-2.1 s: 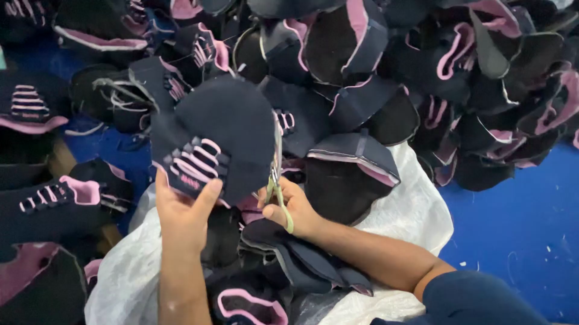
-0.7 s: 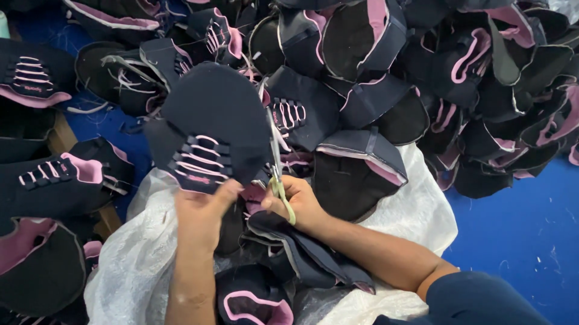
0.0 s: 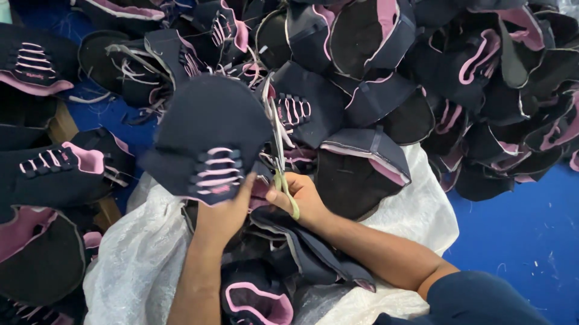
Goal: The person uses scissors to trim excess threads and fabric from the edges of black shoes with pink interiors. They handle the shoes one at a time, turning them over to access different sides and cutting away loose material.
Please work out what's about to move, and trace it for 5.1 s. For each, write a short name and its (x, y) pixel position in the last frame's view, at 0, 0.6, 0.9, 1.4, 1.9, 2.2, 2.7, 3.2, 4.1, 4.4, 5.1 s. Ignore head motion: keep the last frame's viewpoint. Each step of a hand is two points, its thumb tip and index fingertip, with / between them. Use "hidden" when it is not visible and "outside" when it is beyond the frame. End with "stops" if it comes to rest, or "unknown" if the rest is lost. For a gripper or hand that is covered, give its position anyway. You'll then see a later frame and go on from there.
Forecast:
scissors with pale yellow-green handles: (280, 164) (313, 158) (310, 156) (254, 168) (259, 172) (267, 162) (295, 150) (297, 149) (288, 139) (275, 160) (276, 154)
dark shoe upper with pink lining: (208, 140) (255, 151) (261, 149) (177, 132) (208, 133) (171, 125) (222, 210) (253, 212) (220, 145) (157, 142) (167, 143)
left hand: (252, 174)/(240, 169) (274, 206)/(267, 175) (273, 195)/(266, 181) (195, 162)/(198, 175) (210, 163)/(212, 166) (207, 168)/(199, 162) (202, 202)/(191, 163) (210, 189)/(202, 170) (220, 173)/(221, 149) (186, 173)/(170, 149) (201, 169)/(191, 147)
right hand: (269, 196)/(273, 198) (282, 176)/(282, 164) (279, 178)/(281, 169) (257, 212)/(256, 191) (259, 209)/(260, 202) (262, 196)/(262, 194) (320, 191)/(282, 197) (300, 194)/(290, 193) (279, 176)/(289, 166) (274, 199)/(293, 165) (270, 185)/(291, 164)

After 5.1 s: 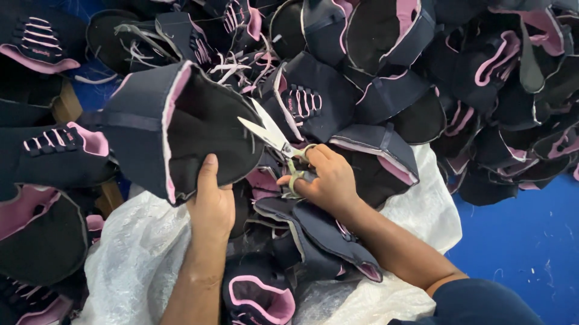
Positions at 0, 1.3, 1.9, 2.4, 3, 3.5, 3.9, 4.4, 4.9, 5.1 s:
scissors with pale yellow-green handles: (288, 150) (295, 145) (298, 148) (297, 150) (295, 152) (301, 149) (301, 152) (325, 133) (315, 152) (312, 168)
dark shoe upper with pink lining: (176, 131) (192, 130) (212, 132) (216, 136) (216, 140) (219, 133) (216, 140) (234, 139) (262, 155) (262, 186)
left hand: (211, 160)/(200, 137) (217, 162)/(217, 148) (226, 163)/(217, 147) (232, 166)/(229, 156) (221, 182)/(232, 162) (227, 177)/(230, 163) (215, 185)/(223, 153) (235, 181)/(231, 159) (274, 188)/(202, 125) (274, 192)/(252, 157)
right hand: (280, 182)/(302, 161) (284, 184)/(307, 157) (291, 173)/(316, 168) (288, 180)/(309, 170) (289, 186)/(303, 176) (293, 175)/(305, 177) (292, 181)/(306, 176) (298, 172)/(308, 150) (299, 174)/(306, 174) (291, 191)/(301, 185)

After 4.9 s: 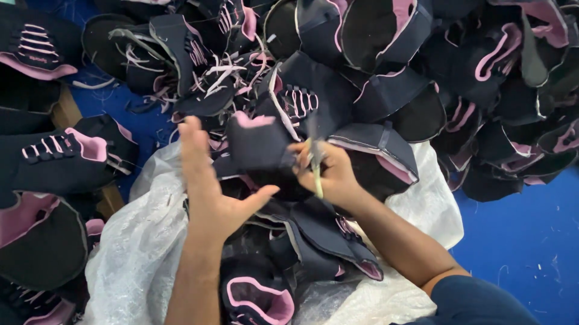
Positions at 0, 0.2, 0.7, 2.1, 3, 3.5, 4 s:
scissors with pale yellow-green handles: (314, 149) (311, 165) (302, 138) (293, 146) (291, 138) (291, 140) (301, 138)
dark shoe upper with pink lining: (261, 153) (261, 184) (265, 182) (246, 182) (247, 177) (253, 179) (254, 179)
left hand: (272, 187)/(198, 125) (273, 190)/(249, 156) (273, 196)/(257, 151) (215, 164)/(214, 156) (227, 155)/(219, 145) (235, 158)/(226, 147) (233, 159)/(226, 151)
right hand: (299, 172)/(306, 172) (290, 189)/(300, 182) (287, 169)/(292, 163) (308, 156)/(318, 143) (306, 143)/(319, 128) (307, 143)/(318, 128) (313, 151)/(325, 136)

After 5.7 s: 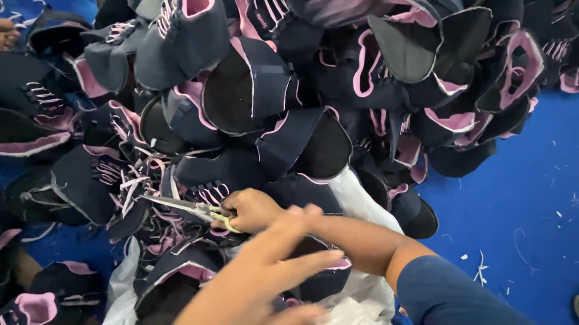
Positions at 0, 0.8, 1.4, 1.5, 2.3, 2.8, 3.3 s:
scissors with pale yellow-green handles: (201, 210) (201, 216) (200, 211) (201, 212) (206, 221) (207, 216) (213, 197)
dark shoe upper with pink lining: (317, 269) (69, 277) (66, 264) (65, 265) (116, 250) (122, 245) (171, 243)
right hand: (214, 229)/(226, 218) (206, 234)/(219, 222) (206, 230)/(221, 222) (206, 237)/(221, 226) (210, 250)/(224, 240) (214, 254)/(213, 239) (212, 236)/(219, 233)

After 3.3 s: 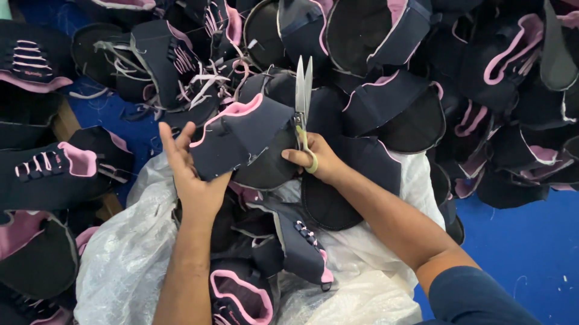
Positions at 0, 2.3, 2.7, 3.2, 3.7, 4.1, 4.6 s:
scissors with pale yellow-green handles: (300, 119) (287, 113) (285, 115) (287, 122) (287, 130) (283, 135) (287, 164)
dark shoe upper with pink lining: (246, 143) (244, 141) (242, 145) (157, 91) (241, 119) (237, 120) (273, 112)
left hand: (235, 162)/(167, 125) (300, 248)/(256, 164) (229, 163)/(192, 133) (180, 154)/(159, 144) (239, 167)/(249, 164) (227, 160)/(241, 154) (237, 165)/(232, 145)
right hand: (285, 154)/(288, 155) (277, 147)/(276, 146) (274, 146)/(272, 146) (282, 152)/(282, 154) (269, 162)/(266, 164) (284, 151)/(265, 155) (265, 160)/(264, 156)

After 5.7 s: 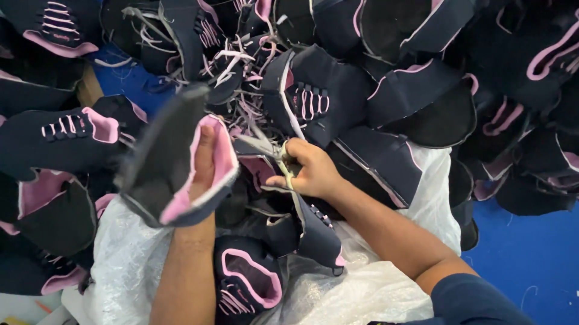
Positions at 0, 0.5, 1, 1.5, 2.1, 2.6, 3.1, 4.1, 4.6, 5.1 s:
scissors with pale yellow-green handles: (276, 153) (271, 156) (298, 142) (281, 130) (294, 125) (313, 109) (301, 113) (301, 118) (300, 120) (300, 148)
dark shoe upper with pink lining: (176, 162) (153, 132) (195, 119) (207, 121) (216, 122) (234, 121) (236, 121) hidden hidden hidden
dark shoe upper with pink lining: (315, 230) (315, 230) (315, 230) (315, 230) (315, 230) (315, 230) (315, 230) (315, 230) (315, 230) (253, 111)
left hand: (204, 130)/(220, 130) (216, 140)/(229, 145) (216, 152)/(227, 151) (239, 156)/(244, 143) (240, 162)/(231, 134) (236, 169)/(217, 134) (231, 148)/(219, 129) (380, 259)/(413, 202) (239, 156)/(239, 151) (225, 136)/(233, 134)
right hand: (270, 184)/(288, 164) (268, 178)/(278, 174) (275, 172)/(285, 148) (274, 161)/(289, 145) (285, 148)/(289, 147) (300, 137)/(297, 140) (291, 140)/(288, 142) stops

